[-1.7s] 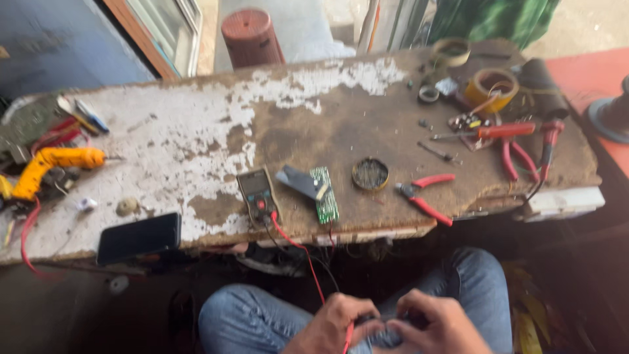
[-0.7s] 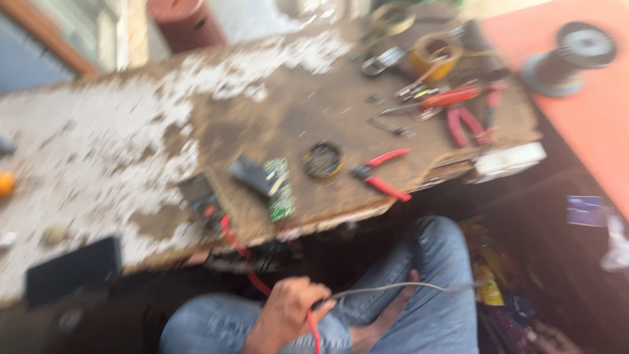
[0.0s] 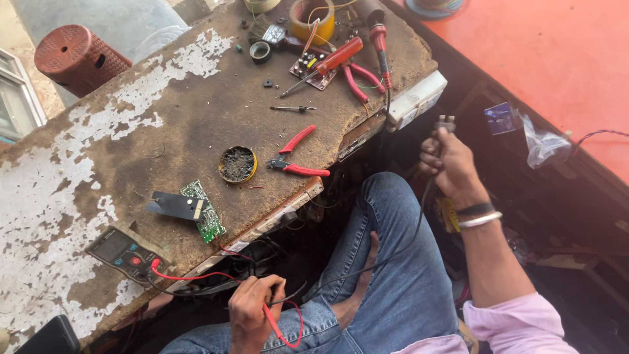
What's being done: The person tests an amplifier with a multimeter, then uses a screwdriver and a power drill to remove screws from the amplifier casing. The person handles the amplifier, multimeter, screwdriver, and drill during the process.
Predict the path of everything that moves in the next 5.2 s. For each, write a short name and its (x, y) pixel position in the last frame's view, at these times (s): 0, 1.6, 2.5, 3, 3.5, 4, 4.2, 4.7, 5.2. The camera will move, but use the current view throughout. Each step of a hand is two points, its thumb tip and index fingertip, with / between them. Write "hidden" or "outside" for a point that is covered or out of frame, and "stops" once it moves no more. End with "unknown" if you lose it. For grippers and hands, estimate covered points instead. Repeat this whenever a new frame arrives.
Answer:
multimeter test probes: (266, 310) (280, 334) (291, 321) (294, 314) (293, 311) (289, 306) (288, 305) (275, 301) (235, 303)
orange-handled screwdriver: (326, 65) (326, 65) (326, 65) (326, 65) (326, 65) (326, 65) (326, 65) (326, 65) (292, 122)
grey power cord with plug: (408, 241) (422, 238) (419, 249) (431, 186) (422, 260) (373, 272) (373, 280) (397, 260) (397, 260)
left hand: (285, 283)/(279, 279) (300, 311)/(282, 310) (308, 299)/(295, 298) (308, 296)/(294, 297) (310, 295)/(296, 294) (307, 288)/(293, 291) (303, 285)/(292, 287) (277, 274)/(273, 280) (238, 277)/(230, 301)
right hand: (447, 125)/(437, 133) (342, 265)/(336, 256) (400, 187)/(391, 184) (418, 187)/(415, 200) (421, 195)/(431, 195) (341, 211)/(343, 206) (337, 200)/(337, 194) (349, 83)/(346, 77) (329, 162)/(322, 156)

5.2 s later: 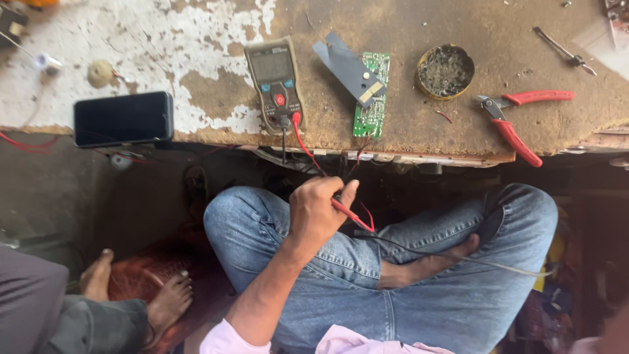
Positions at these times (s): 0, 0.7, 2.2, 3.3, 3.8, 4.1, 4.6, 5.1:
multimeter test probes: (339, 205) (342, 203) (367, 205) (367, 198) (366, 199) (368, 202) (369, 204) (298, 200)
orange-handled screwdriver: (589, 74) (473, 142) (474, 150) (458, 134) (452, 135) (445, 135) (606, 50) (610, 52)
left hand: (357, 183)/(334, 199) (351, 178)/(341, 170) (383, 190)/(380, 158) (384, 187)/(383, 187) (384, 188)/(382, 189) (385, 189)/(381, 189) (384, 188)/(380, 180) (310, 175)/(313, 173)
right hand: (569, 136)/(575, 125) (501, 156)/(505, 141) (497, 175)/(507, 164) (494, 154)/(499, 136) (488, 159)/(490, 144) (482, 157)/(479, 138) (619, 83)/(625, 69) (354, 120)/(399, 47)

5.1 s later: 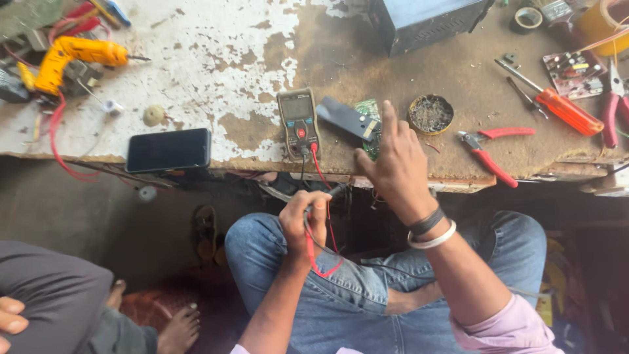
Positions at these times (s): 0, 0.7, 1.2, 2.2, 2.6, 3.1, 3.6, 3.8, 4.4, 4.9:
black amplifier with yellow knobs: (430, 20) (430, 20) (430, 20) (430, 20) (430, 20) (430, 20) outside outside (384, 62) (370, 65)
digital multimeter: (299, 122) (299, 122) (299, 122) (215, 102) (188, 116) (187, 107) stops
multimeter test probes: (313, 214) (370, 235) (164, 96) (206, 94) (220, 94) stops
green circuit board with black flap: (366, 128) outside outside (604, 62) stops
round yellow flux tin: (430, 114) (430, 114) (430, 114) (430, 114) (430, 114) (476, 120) (470, 121) stops
left hand: (323, 193)/(325, 192) (383, 227)/(384, 216) (178, 102)/(171, 79) (242, 123)/(199, 76) (234, 106)/(178, 71) (502, 138)/(462, 61) (461, 29)/outside (437, 52)/(462, 3) (310, 125)/(329, 113) (334, 124)/(290, 82)
right hand: (359, 150)/(392, 94) outside (616, 94)/outside (506, 212)/(519, 197) (453, 237)/(459, 220) (452, 234)/(460, 217) (455, 230)/(468, 210) (456, 231)/(469, 211) (459, 232)/(472, 213) (437, 95)/(464, 53)

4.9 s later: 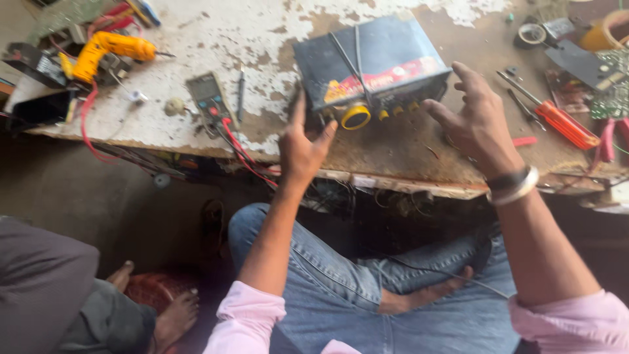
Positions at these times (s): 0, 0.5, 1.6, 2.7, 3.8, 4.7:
black amplifier with yellow knobs: (370, 71) (360, 102) (364, 92) (357, 56) (346, 54) (355, 44)
left hand: (337, 123)/(300, 84) (296, 141)/(287, 111) (292, 101)/(271, 81) (335, 100)/(326, 101) (333, 110)/(323, 97) (332, 101)/(321, 99)
right hand: (433, 102)/(458, 66) (368, 142)/(383, 121) (403, 114)/(402, 74) (380, 79)/(386, 27) (379, 76)/(370, 22) (376, 76)/(365, 4)

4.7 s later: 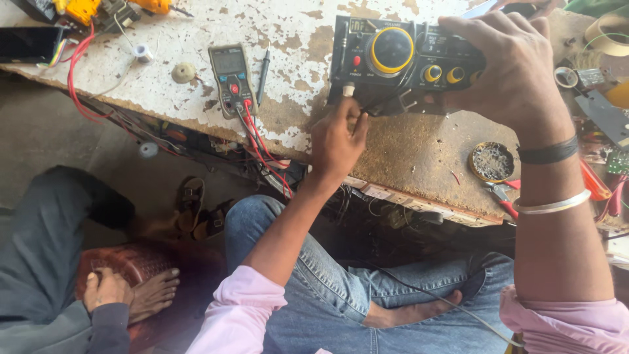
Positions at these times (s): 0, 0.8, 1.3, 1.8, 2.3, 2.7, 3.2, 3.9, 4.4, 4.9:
black amplifier with yellow knobs: (413, 61) (413, 61) (411, 59) (413, 56) (417, 53) (410, 56) (433, 70) (408, 157) (410, 162) (452, 85)
left hand: (366, 112)/(356, 107) (358, 118)/(346, 132) (346, 103)/(346, 112) (339, 107)/(345, 111) (350, 110)/(352, 115) (339, 106)/(341, 111) (313, 98)/(322, 110) (348, 22)/(361, 39) (348, 83)/(353, 90) (339, 125)/(346, 126)
right hand: (431, 101)/(447, 27) (434, 100)/(448, 26) (432, 98)/(447, 27) (437, 94)/(450, 22) (444, 77)/(454, 1) (441, 81)/(453, 5) (463, 111)/(488, 34) (423, 207)/(436, 181) (411, 220)/(442, 188) (454, 156)/(518, 115)

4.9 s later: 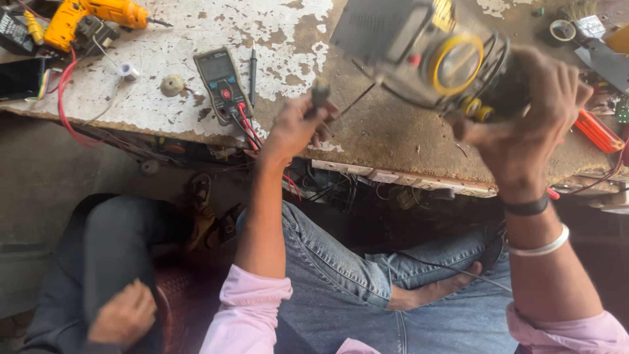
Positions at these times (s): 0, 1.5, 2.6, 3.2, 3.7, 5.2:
black amplifier with yellow knobs: (437, 54) (393, 95) stops
grey power cord with plug: (457, 269) (457, 269) (512, 286) (507, 290) (459, 281) (425, 263)
left hand: (329, 113)/(337, 113) (216, 202)/(220, 230) (409, 244)/(406, 235) (419, 264)/(413, 252) (406, 225)/(402, 218) (327, 141)/(311, 140)
right hand: (449, 127)/(508, 75) (416, 188)/(417, 169) (625, 222)/(624, 223) (616, 214)/(618, 219) (543, 191)/(553, 194) (450, 146)/(458, 153)

